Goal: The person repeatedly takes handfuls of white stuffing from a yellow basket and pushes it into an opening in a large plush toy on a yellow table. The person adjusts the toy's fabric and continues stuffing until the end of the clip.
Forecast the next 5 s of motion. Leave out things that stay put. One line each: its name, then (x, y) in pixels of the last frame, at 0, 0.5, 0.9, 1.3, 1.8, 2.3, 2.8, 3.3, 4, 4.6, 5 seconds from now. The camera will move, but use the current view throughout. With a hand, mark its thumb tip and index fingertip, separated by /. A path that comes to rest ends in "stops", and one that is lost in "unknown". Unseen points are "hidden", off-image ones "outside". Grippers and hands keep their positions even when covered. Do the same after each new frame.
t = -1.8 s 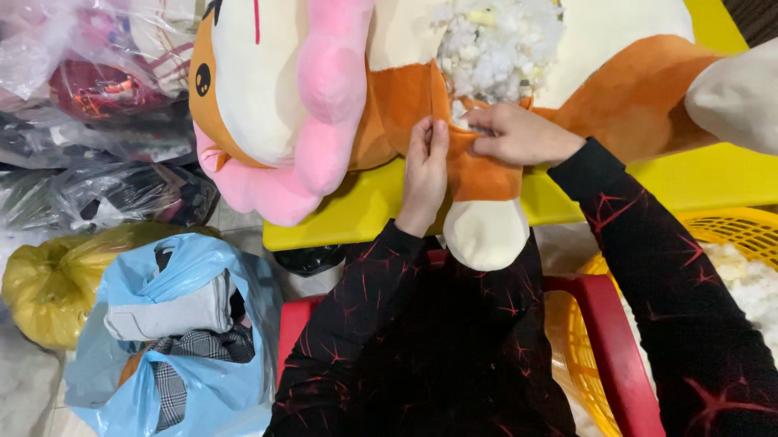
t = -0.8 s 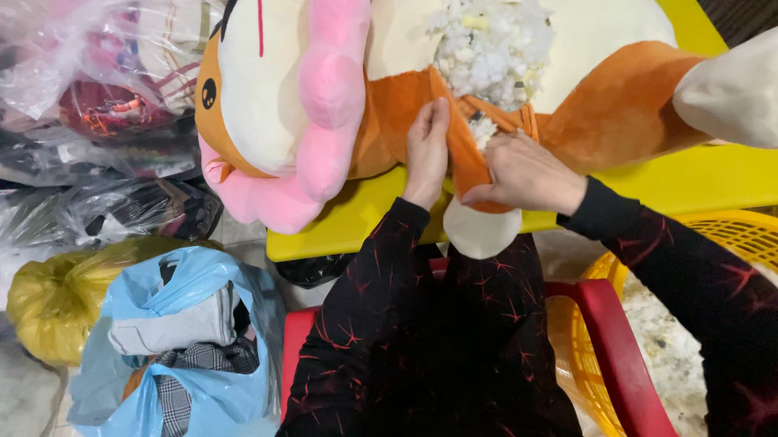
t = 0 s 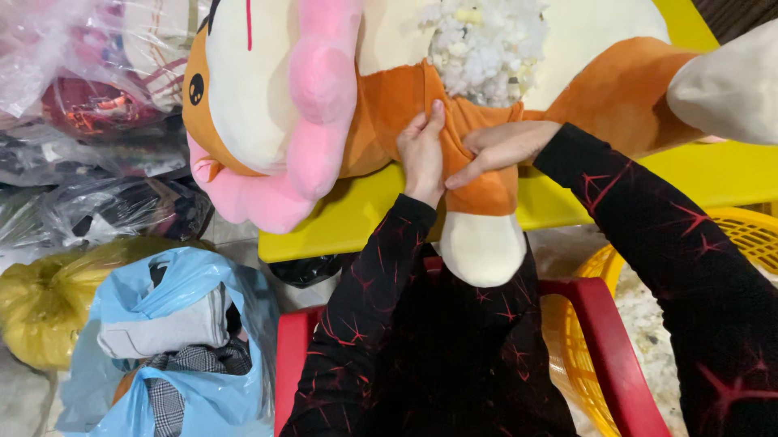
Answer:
large orange and cream plush lion with pink mane: (434, 79) (436, 77) (436, 77) (435, 85) (438, 87) (440, 82) (444, 80) (446, 79) (449, 79) (456, 80) (461, 78)
left hand: (439, 102)/(447, 119) (428, 138)/(439, 134) (456, 197)/(463, 174) (465, 196)/(476, 189) (479, 183)/(473, 150) (481, 153)/(485, 141) (457, 153)/(441, 132) (507, 194)/(497, 160) (514, 164)/(488, 154) (511, 89)/(528, 95) (509, 76)/(484, 53)
right hand: (451, 186)/(486, 164) (443, 161)/(464, 155) (448, 155)/(457, 145) (495, 158)/(517, 122) (492, 200)/(490, 168) (484, 188)/(499, 119) (528, 133)/(545, 97) (517, 125)/(499, 136) (533, 159)/(524, 136) (490, 156)/(482, 128) (494, 151)/(513, 114)

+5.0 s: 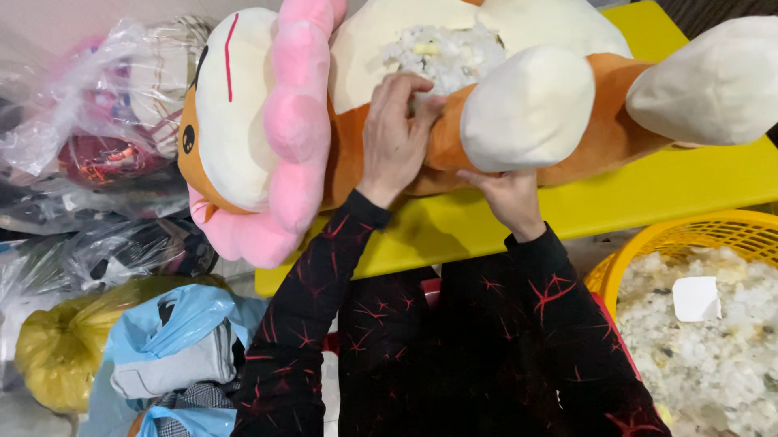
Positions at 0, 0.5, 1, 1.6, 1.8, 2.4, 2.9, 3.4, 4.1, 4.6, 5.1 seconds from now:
large orange and cream plush lion with pink mane: (413, 108) (405, 107) (397, 111) (399, 117) (397, 124) (392, 106) (392, 101) (392, 115) (417, 126) (435, 122) (441, 119)
left hand: (451, 104)/(429, 85) (449, 129)/(445, 109) (449, 194)/(475, 175) (429, 197)/(412, 180) (430, 190)/(416, 182) (395, 109)/(392, 105) (391, 105)/(390, 101) (459, 245)/(389, 189) (436, 236)/(440, 213) (482, 279)/(453, 224) (659, 341)/(686, 302)
right hand: (457, 172)/(473, 135) (467, 141)/(468, 136) (559, 163)/(545, 131) (443, 219)/(467, 171) (441, 217)/(458, 168) (427, 196)/(459, 173) (425, 214)/(445, 197) (479, 199)/(478, 151) (486, 278)/(492, 224) (492, 271)/(502, 214) (653, 361)/(668, 329)

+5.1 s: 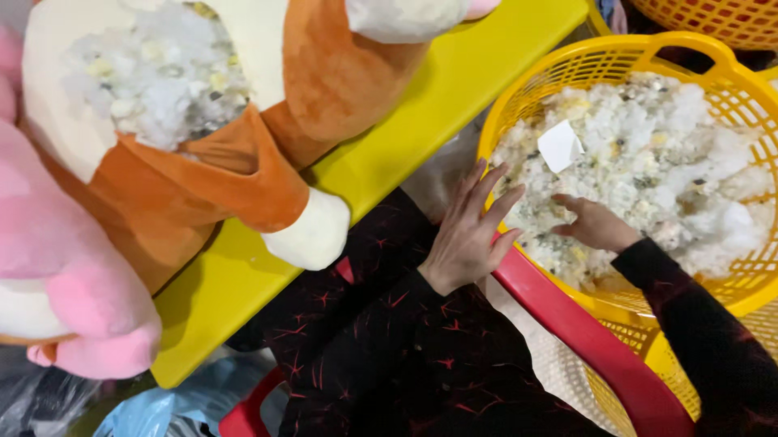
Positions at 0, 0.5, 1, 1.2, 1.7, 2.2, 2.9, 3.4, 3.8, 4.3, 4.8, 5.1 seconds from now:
large orange and cream plush lion with pink mane: (152, 152) (152, 152) (152, 152) (152, 152) (114, 164) (124, 140) (134, 145) (123, 147) (131, 138) (132, 143) (131, 147) (137, 148)
handful of white stuffing: hidden hidden (588, 182) (524, 160) (189, 122) (182, 121) (204, 123) (185, 135) (190, 144) (202, 166) (200, 166) (206, 172)
left hand: (518, 234)/(521, 190) (536, 226)/(542, 203) (567, 228)/(530, 153) (495, 210)/(472, 144) (189, 182)/(86, 157) (238, 203)/(215, 194) (249, 206)/(215, 202) (213, 196)/(191, 183) (231, 210)/(220, 195) (233, 202)/(218, 196) (195, 210)/(151, 165) (228, 203)/(212, 177)
right hand: (552, 229)/(553, 194) (532, 237)/(524, 215) (612, 171)/(603, 142) (556, 153)/(545, 117) (233, 91)/(208, 58) (201, 133)/(181, 64) (237, 126)/(220, 106) (212, 144)/(187, 79) (230, 154)/(213, 126) (242, 176)/(239, 163) (249, 208)/(215, 165) (247, 207)/(232, 186)

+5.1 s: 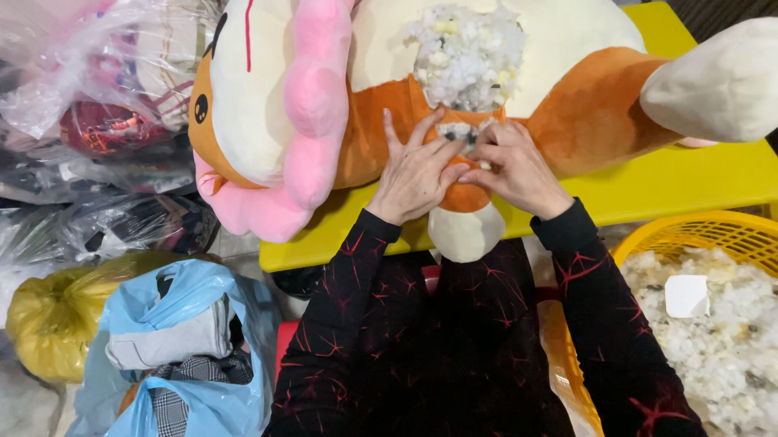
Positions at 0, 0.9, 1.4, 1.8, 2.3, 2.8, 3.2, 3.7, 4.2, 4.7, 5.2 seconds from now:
handful of white stuffing: (463, 136) (460, 152) (457, 148) (459, 147) hidden hidden hidden hidden hidden hidden hidden
left hand: (465, 166)/(460, 142) (458, 167)/(443, 167) (442, 162)/(440, 149) (440, 172)/(442, 160) (448, 159)/(450, 152) (447, 156)/(448, 147) (446, 153)/(445, 148) (449, 156)/(449, 146) (425, 154)/(403, 136) (432, 178)/(420, 155) (435, 172)/(436, 150)
right hand: (467, 177)/(468, 156) (462, 191)/(479, 173) (460, 200)/(472, 172) (497, 122)/(502, 102) (480, 124)/(470, 111) (454, 176)/(466, 141) (455, 184)/(469, 168) (485, 161)/(492, 145) (452, 189)/(456, 153) (446, 182)/(453, 179) (452, 195)/(457, 154)

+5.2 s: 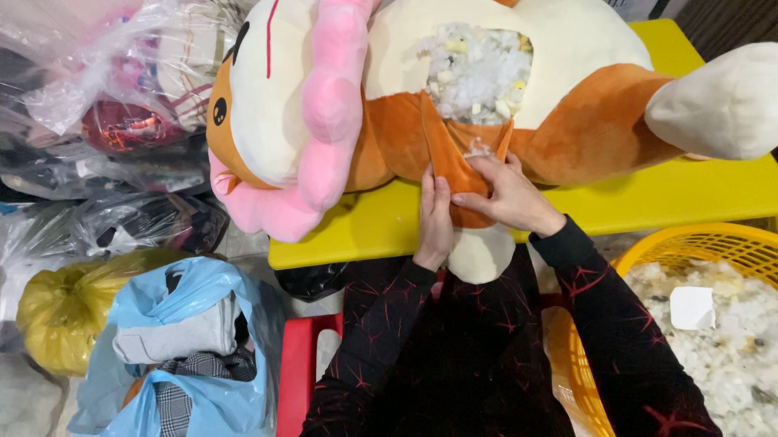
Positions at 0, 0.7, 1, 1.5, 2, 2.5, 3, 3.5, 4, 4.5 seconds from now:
left hand: (441, 179)/(442, 158) (427, 159)/(443, 159) (424, 155)/(435, 161) (488, 207)/(411, 158) (488, 210)/(413, 154) (491, 208)/(422, 150) (508, 194)/(499, 150) (489, 212)/(490, 171) (494, 187)/(510, 136) (441, 189)/(427, 175)
right hand: (458, 201)/(463, 162) (460, 205)/(465, 150) (478, 210)/(496, 200) (494, 186)/(491, 159) (470, 181)/(476, 140) (466, 194)/(463, 144) (524, 158)/(512, 148) (506, 159)/(507, 148) (506, 174)/(511, 154) (492, 181)/(502, 156)

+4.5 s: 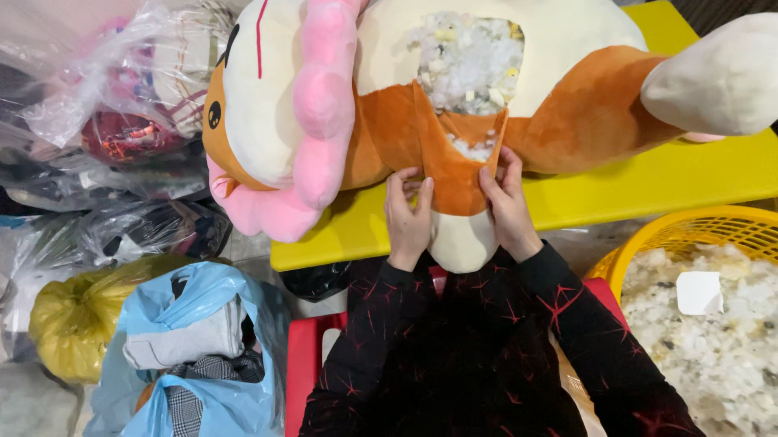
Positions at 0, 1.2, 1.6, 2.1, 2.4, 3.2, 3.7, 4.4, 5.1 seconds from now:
left hand: (432, 181)/(418, 168) (414, 124)/(425, 129) (414, 156)/(421, 153) (474, 184)/(440, 159) (467, 164)/(445, 152) (451, 205)/(448, 189) (466, 217)/(460, 197) (440, 179)/(435, 170) (425, 147)/(434, 157)
right hand: (482, 172)/(492, 148) (437, 188)/(444, 172) (475, 151)/(486, 127) (470, 174)/(477, 148) (466, 158)/(501, 185) (498, 255)/(512, 190) (503, 222)/(502, 184) (483, 172)/(502, 142) (462, 196)/(462, 123)

